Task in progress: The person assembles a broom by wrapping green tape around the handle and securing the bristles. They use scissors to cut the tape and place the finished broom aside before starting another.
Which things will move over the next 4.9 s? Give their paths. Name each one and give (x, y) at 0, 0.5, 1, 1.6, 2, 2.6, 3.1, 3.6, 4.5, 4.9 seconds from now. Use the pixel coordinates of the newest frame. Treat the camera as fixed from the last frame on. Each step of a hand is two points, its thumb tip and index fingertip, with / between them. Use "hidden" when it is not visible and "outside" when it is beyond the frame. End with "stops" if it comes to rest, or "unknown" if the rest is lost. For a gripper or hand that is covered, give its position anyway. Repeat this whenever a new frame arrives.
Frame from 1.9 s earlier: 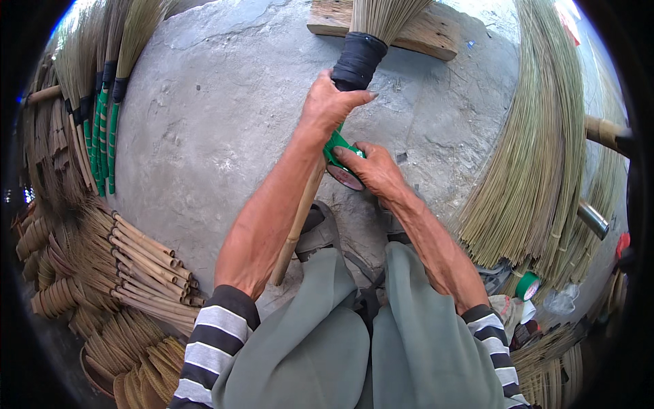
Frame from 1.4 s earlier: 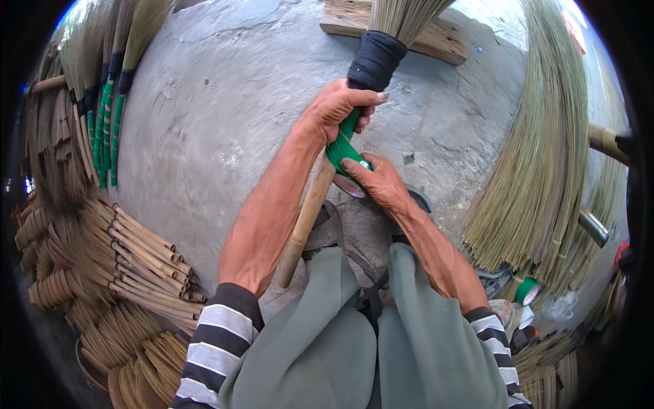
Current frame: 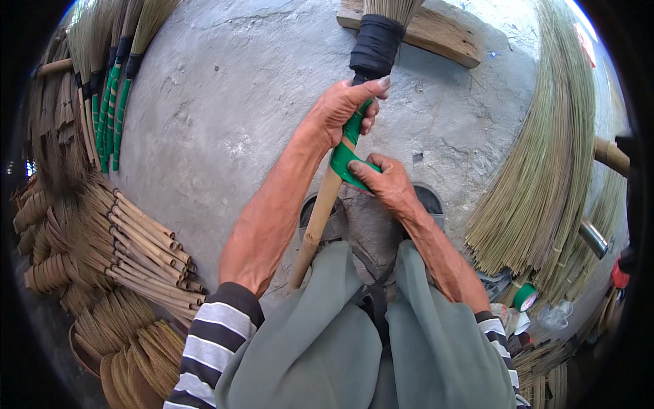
grass broom with bamboo handle and black collar: (357, 110) (355, 105) (365, 111) (358, 109) (367, 109) (362, 97) (367, 104) (365, 101) stops
green tape roll: (363, 176) (358, 169) (364, 184) (358, 183) (358, 188) (363, 182) (364, 182) (356, 188) (360, 184) (357, 192)
left hand: (388, 87)/(378, 95) (390, 81)/(373, 88) (389, 75)/(385, 93) (388, 86)/(377, 103) (384, 77)/(385, 99) (381, 84)/(378, 106) (373, 75)/(379, 97) (387, 97)/(373, 104) (380, 87)/(374, 102) (379, 109)/(364, 113)
right hand: (351, 162)/(364, 180) (350, 162)/(364, 176) (354, 165)/(358, 183) (347, 173)/(354, 186) (349, 169)/(354, 183) (352, 170)/(361, 186) (352, 169)/(362, 185) (347, 177)/(358, 192) (350, 180)/(364, 192) (348, 185)/(356, 197)

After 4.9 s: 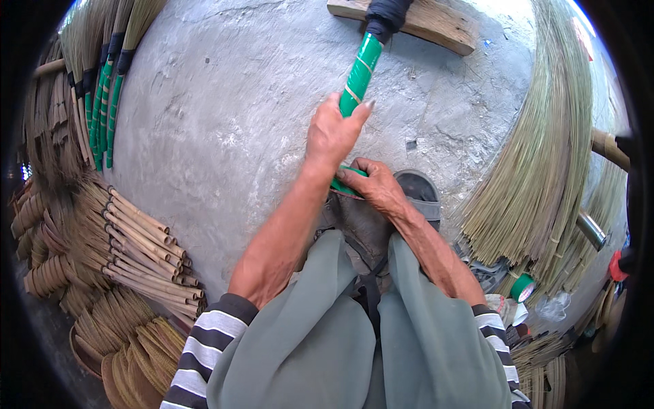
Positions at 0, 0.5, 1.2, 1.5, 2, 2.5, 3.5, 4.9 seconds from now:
grass broom with bamboo handle and black collar: (357, 84) (362, 80) (356, 82) (354, 82) (361, 85) (360, 78) (344, 84) (373, 82)
green tape roll: (349, 181) (357, 177) (347, 192) (347, 190) (351, 201) (350, 184) (344, 191) (350, 187)
left hand: (371, 96)/(356, 101) (377, 82)/(366, 86) (372, 87)/(365, 106) (367, 91)/(349, 92) (366, 80)/(374, 106) (367, 81)/(366, 94) (358, 87)/(351, 103) (382, 95)/(372, 100)
right hand: (341, 173)/(349, 185) (344, 174)/(354, 187) (334, 182)/(345, 192) (337, 184)/(345, 193) (338, 186)/(346, 198) (339, 178)/(353, 189) (334, 185)/(346, 193) (336, 182)/(353, 190)

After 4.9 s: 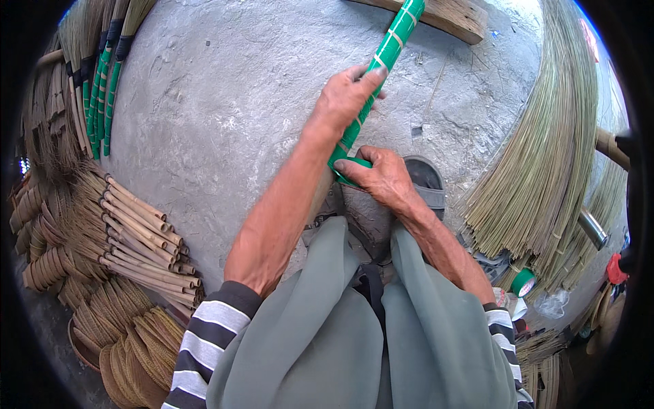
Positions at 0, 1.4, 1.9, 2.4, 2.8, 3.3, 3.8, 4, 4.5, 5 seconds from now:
grass broom with bamboo handle and black collar: (380, 65) (363, 73) (360, 77) (360, 64) (362, 55) (358, 52) (355, 55) (364, 55) (377, 64) (361, 84)
green tape roll: (354, 172) (356, 183) (358, 183) (348, 188) (351, 191) (352, 195) (344, 209) (347, 205) (365, 203) (363, 202)
wooden block: (424, 9) (424, 9) (424, 9) (424, 9) (424, 9) (424, 9) (437, 12) (486, 31) (518, 63) (518, 63)
left hand: (389, 78)/(378, 83) (364, 67)/(375, 90) (372, 78)/(369, 97) (368, 95)/(353, 106) (372, 114)/(358, 120) (376, 118)/(360, 125) (368, 143)/(354, 143) (375, 143)/(360, 141) (387, 135)/(373, 139) (368, 94)/(367, 101)
right hand: (340, 166)/(356, 175) (342, 178)/(361, 189) (345, 173)/(359, 186) (337, 184)/(359, 188) (340, 189)/(360, 194) (429, 40)/(447, 21) (454, 51)/(473, 25) (487, 70)/(517, 66) (410, 150)/(422, 122) (351, 197)/(361, 206)

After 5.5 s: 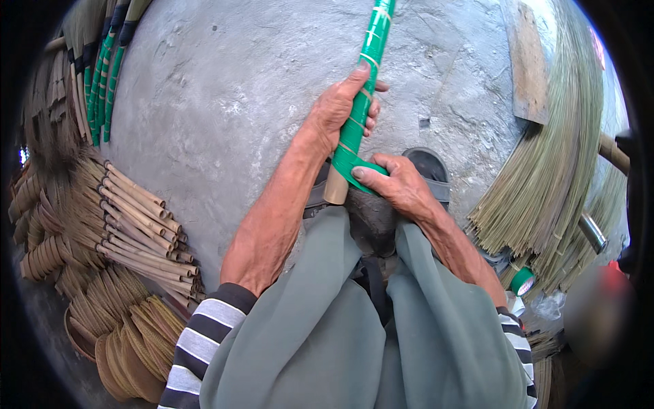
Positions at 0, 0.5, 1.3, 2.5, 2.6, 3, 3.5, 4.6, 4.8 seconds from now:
grass broom with bamboo handle and black collar: (369, 63) (370, 74) (357, 74) (354, 80) (357, 80) (346, 84) (347, 85) (346, 78) (345, 79)
green tape roll: (369, 177) (368, 179) (350, 176) (351, 187) (359, 192) (344, 188) (350, 196) (359, 191) (361, 201)
left hand: (373, 67)/(381, 91) (390, 83)/(373, 98) (373, 92)/(359, 108) (362, 113)/(351, 121) (366, 110)/(360, 123) (361, 127)/(346, 133) (362, 134)/(351, 133) (361, 126)/(350, 130) (365, 133)/(355, 137)
right hand: (356, 171)/(367, 185) (357, 175)/(374, 184) (337, 177)/(366, 181) (338, 205)/(361, 200) (342, 201)/(366, 200) (331, 187)/(353, 187) (339, 194)/(360, 193) (345, 197)/(369, 200) (344, 198)/(367, 200)

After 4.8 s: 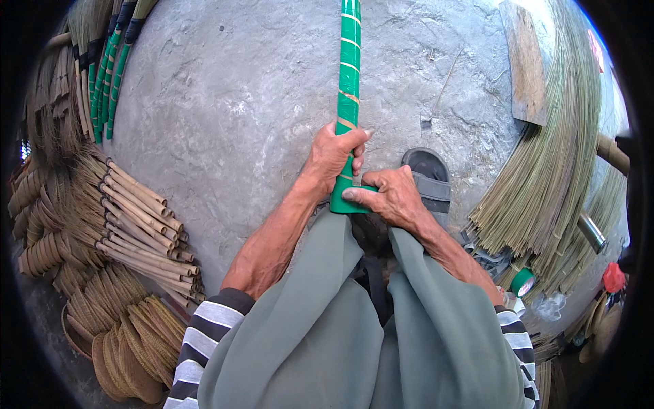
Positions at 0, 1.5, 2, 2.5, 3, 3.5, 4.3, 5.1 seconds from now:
grass broom with bamboo handle and black collar: (349, 80) (374, 36) (381, 24) (407, 47) (414, 57) (414, 62) (412, 67) (408, 67)
green tape roll: (364, 199) (400, 197) (413, 204) (454, 198) (462, 196) (455, 192) (458, 183) (449, 180)
dark-handled scissors: hidden hidden hidden (466, 267) (453, 239) (459, 231) (451, 244) (450, 279)
left hand: (369, 133)/(358, 136) (392, 141)/(382, 155) (418, 145)/(404, 154) (427, 142)/(424, 162) (430, 144)/(429, 165) (429, 145)/(429, 162) (429, 147)/(428, 165) (425, 149)/(423, 160)
right hand: (348, 196)/(369, 199) (455, 289)/(468, 280) (453, 289)/(465, 280) (466, 284)/(472, 274) (449, 252)/(448, 248) (457, 241)/(451, 245) (460, 257)/(446, 262) (458, 301)/(467, 287)

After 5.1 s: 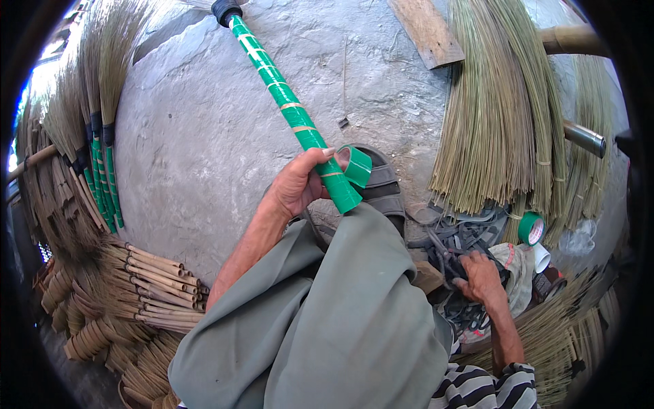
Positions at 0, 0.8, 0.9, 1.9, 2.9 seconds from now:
grass broom with bamboo handle and black collar: (282, 92) (280, 96) (278, 98) (292, 91) (284, 66)
green tape roll: (354, 166) (398, 155) (414, 145) (488, 129) (488, 129)
left hand: (326, 149)/(339, 158) (318, 144)/(321, 145) (313, 141)/(315, 139) (328, 100)/(327, 112) (309, 56)/(310, 65)
right hand: (458, 274)/(463, 257) (398, 170)/(404, 161) (414, 170)/(422, 156) (362, 157)/(346, 179) (349, 182)/(364, 158)

